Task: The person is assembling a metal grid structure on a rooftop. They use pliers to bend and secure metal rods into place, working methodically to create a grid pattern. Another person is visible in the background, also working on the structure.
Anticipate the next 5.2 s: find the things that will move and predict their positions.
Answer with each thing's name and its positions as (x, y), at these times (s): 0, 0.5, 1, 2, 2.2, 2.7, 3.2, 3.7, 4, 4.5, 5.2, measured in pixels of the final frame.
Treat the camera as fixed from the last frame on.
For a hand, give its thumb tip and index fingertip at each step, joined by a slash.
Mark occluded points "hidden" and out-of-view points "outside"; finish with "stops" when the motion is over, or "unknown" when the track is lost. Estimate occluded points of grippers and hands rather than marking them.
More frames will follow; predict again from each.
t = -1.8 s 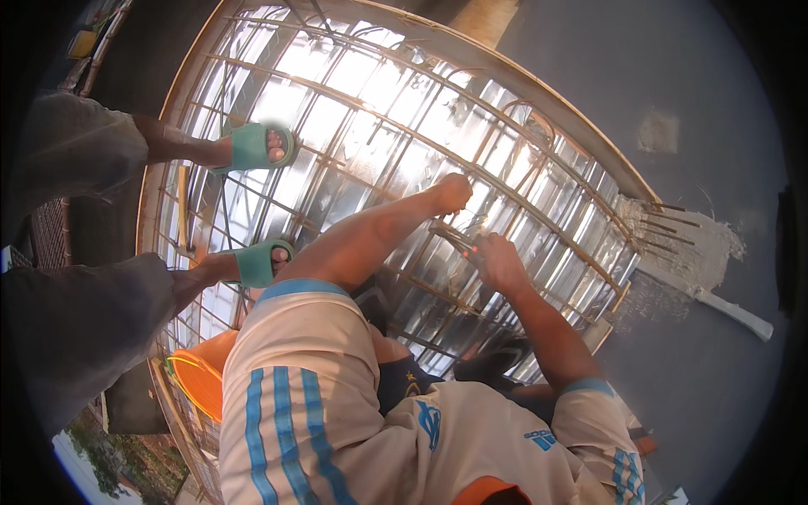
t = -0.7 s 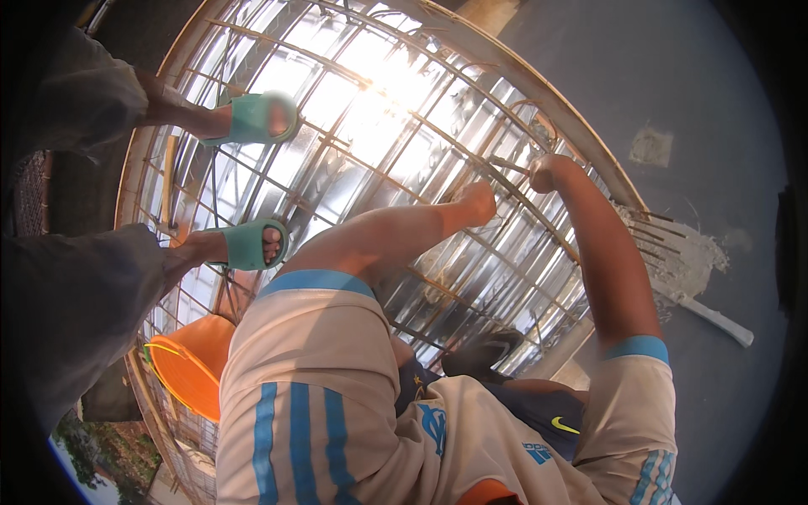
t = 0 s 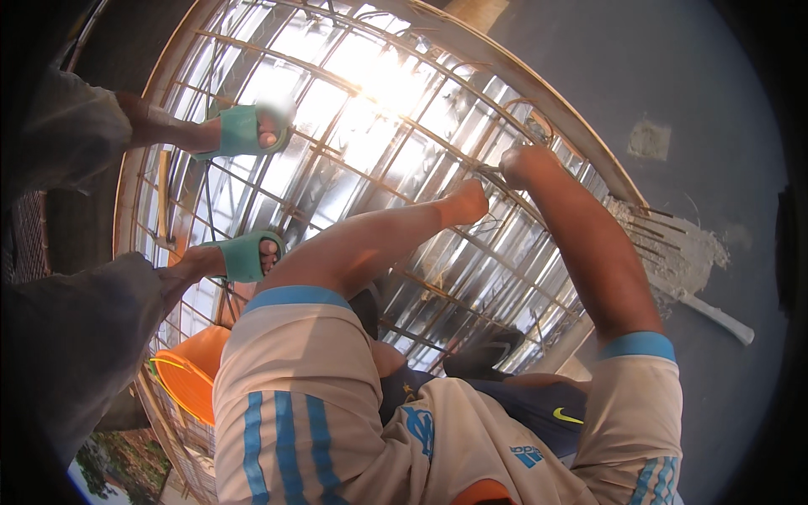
long-handled pliers: (496, 173) (519, 225) (534, 211) (525, 211) (525, 211) (529, 210) (533, 208) (529, 195) (525, 187) (522, 195) (517, 206)
left hand: (475, 209)/(472, 204) (497, 201)/(498, 183) (506, 193)/(516, 167) (524, 208)/(520, 207) (528, 206)/(532, 193) (535, 187)/(540, 171) (531, 205)/(530, 202) (531, 199)/(528, 180) (532, 215)/(529, 179) (538, 186)/(538, 173) (489, 191)/(490, 153)
right hand: (521, 178)/(522, 177) (497, 217)/(504, 220) (525, 206)/(524, 213) (539, 230)/(540, 230) (536, 227)/(540, 232) (541, 182)/(544, 188) (546, 214)/(547, 213) (538, 202)/(545, 189) (534, 209)/(545, 209) (536, 198)/(540, 186) (534, 238)/(522, 244)

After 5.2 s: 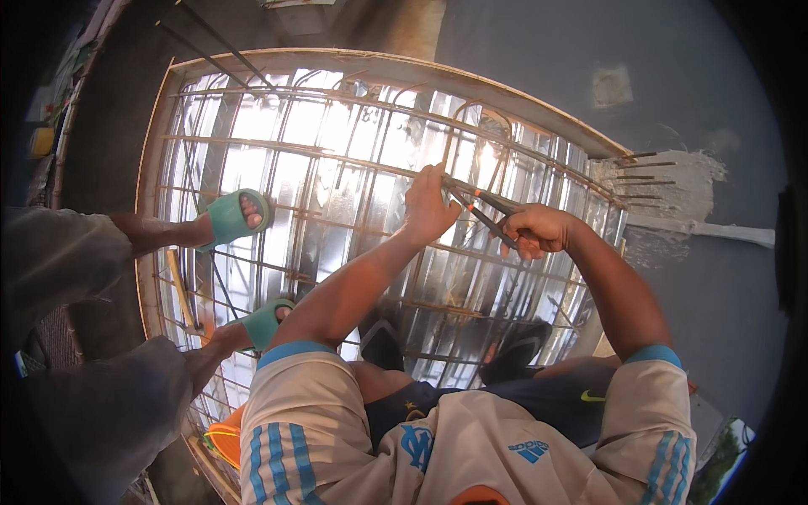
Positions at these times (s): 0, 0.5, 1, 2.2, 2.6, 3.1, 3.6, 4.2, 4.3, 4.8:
long-handled pliers: (484, 207) (495, 233) (519, 257) (519, 257) (519, 257) (519, 257) (519, 257) (519, 257) (519, 257) (487, 256)
thin tie wire: hidden (401, 194) (513, 198) (543, 214) (561, 202) (562, 190) (571, 164) (542, 185) (529, 187) hidden
left hand: (457, 201)/(444, 166) (392, 217)/(387, 215) (506, 209)/(494, 215) (547, 194)/(535, 190) (552, 195)/(549, 180) (562, 182)/(556, 171) (560, 172)/(551, 168) (521, 219)/(526, 208) (514, 215)/(515, 210) (446, 143)/(444, 145)
right hand: (509, 231)/(501, 241) (524, 275)/(504, 248) (543, 184)/(528, 175) (570, 162)/(568, 164) (606, 138)/(581, 140) (616, 135)/(594, 136) (612, 133)/(596, 135) (584, 132)/(569, 142) (572, 143)/(556, 148) (503, 265)/(500, 246)

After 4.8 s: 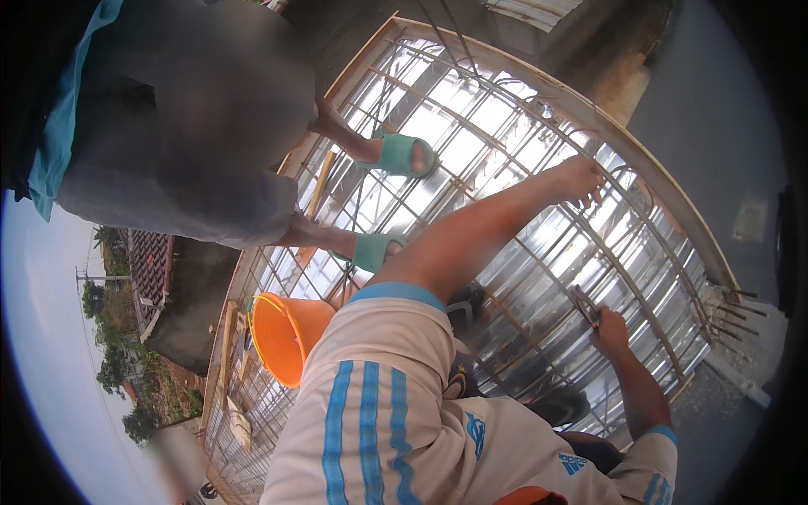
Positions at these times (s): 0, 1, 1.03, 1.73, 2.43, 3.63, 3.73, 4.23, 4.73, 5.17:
long-handled pliers: (587, 309) (567, 283) (567, 283) (567, 283) (561, 285) (669, 366) (679, 388) hidden hidden hidden
left hand: (602, 182)/(600, 185) (499, 169)/(493, 162) (496, 161)/(488, 157) (486, 137)/(486, 149) (491, 192)/(478, 163) unknown
right hand: (594, 329)/(601, 311) (612, 233)/(614, 241) (612, 236)/(615, 242) (585, 222)/(582, 217) (571, 316)/(583, 300) (655, 401)/(665, 399) (658, 423)/(665, 427) unknown

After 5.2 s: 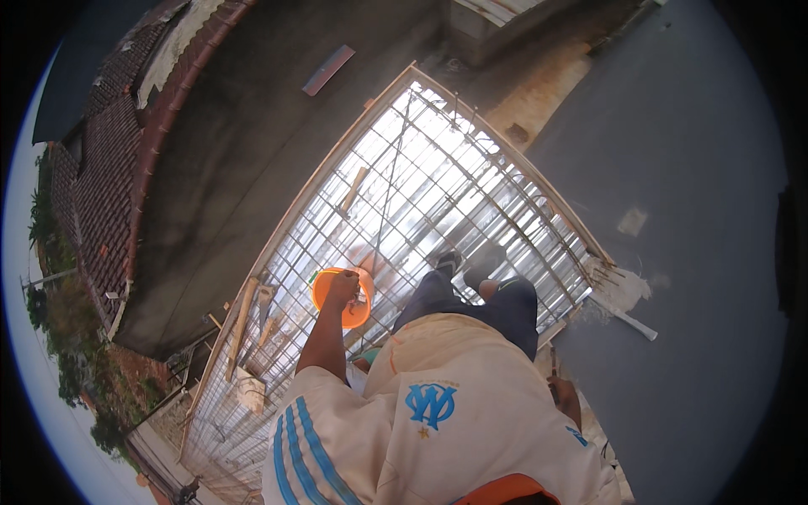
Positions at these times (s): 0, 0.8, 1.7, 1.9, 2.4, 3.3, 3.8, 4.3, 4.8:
long-handled pliers: (553, 369) (587, 301) (482, 358) (472, 355) (476, 354) (488, 344) (493, 318) (483, 317) (486, 272)
thin tie wire: (362, 283) hidden (346, 185) (348, 187) hidden hidden hidden hidden hidden
left hand: (358, 279)/(360, 277) (378, 269)/(379, 269) (337, 178)/(340, 179) (336, 178)/(339, 180) (350, 191)/(351, 195) (356, 202)/(356, 204) (378, 242)/(363, 240) (374, 260)/(359, 258) (347, 244)/(332, 245)
right hand: (550, 378)/(550, 385) (584, 317)/(585, 328) (471, 371)/(467, 383) (462, 368)/(457, 379) (466, 365)/(460, 376) (480, 354)/(474, 365) (472, 336)/(474, 343) (470, 351)/(468, 346) (477, 291)/(482, 300)

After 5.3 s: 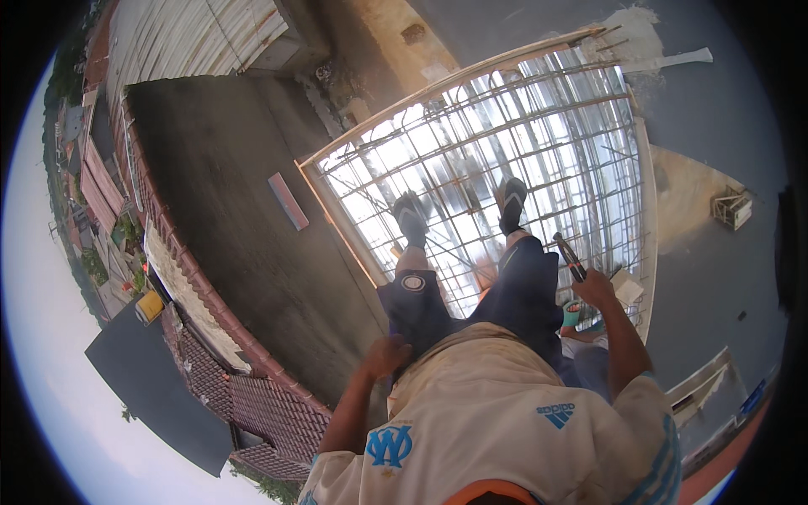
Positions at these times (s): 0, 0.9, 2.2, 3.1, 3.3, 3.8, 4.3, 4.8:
long-handled pliers: (572, 260) (515, 258) (504, 195) stops
left hand: (408, 349)/(402, 350) (311, 209)/(315, 205) (450, 151)/(447, 142) (452, 139)/(451, 137) (445, 133)/(446, 132) (445, 132)/(446, 130) (453, 140)/(455, 139) (447, 137)/(451, 137)
right hand: (576, 282)/(586, 281) (513, 283)/(520, 282) (509, 198)/(519, 195) (479, 161)/(477, 159) (476, 159)/(475, 157) (464, 167)/(463, 164) (454, 157)/(454, 150) (456, 156)/(456, 156)

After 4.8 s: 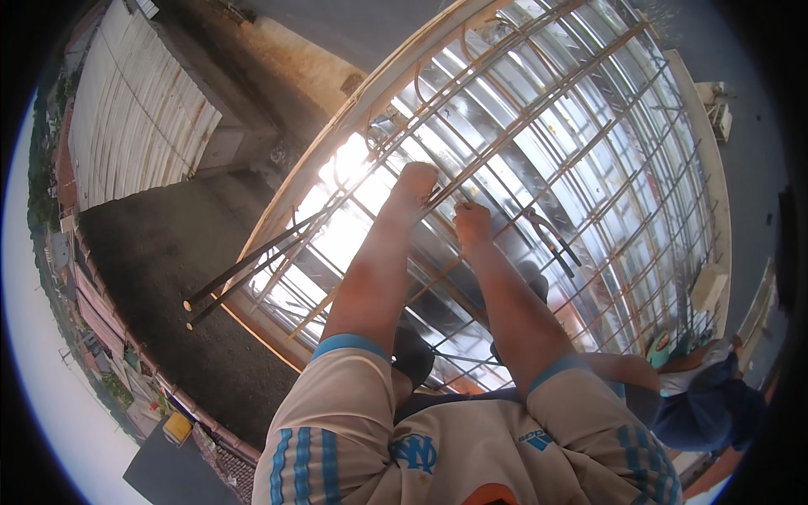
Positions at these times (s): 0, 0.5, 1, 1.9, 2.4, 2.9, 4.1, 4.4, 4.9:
long-handled pliers: (548, 239) (548, 239) (548, 239) (548, 239) (548, 239) (548, 239) (548, 239) (548, 239) (540, 215)
thin tie wire: (447, 197) (448, 188) (451, 189) (457, 196) (450, 224) (455, 197) (455, 208) (451, 199) hidden
left hand: (429, 180)/(435, 178) (434, 167)/(434, 169) (440, 169)/(442, 170) (458, 186)/(463, 188) (461, 212)/(457, 217) (453, 190)/(451, 195) (453, 192)/(452, 201) (456, 192)/(450, 199) (465, 167)/(461, 173)
right hand: (455, 206)/(454, 207) (459, 200)/(456, 202) (459, 196)/(455, 201) (461, 188)/(456, 199) (461, 189)/(460, 197) (464, 191)/(457, 199) (450, 189)/(458, 192) (450, 183)/(456, 178) (529, 230)/(551, 206)

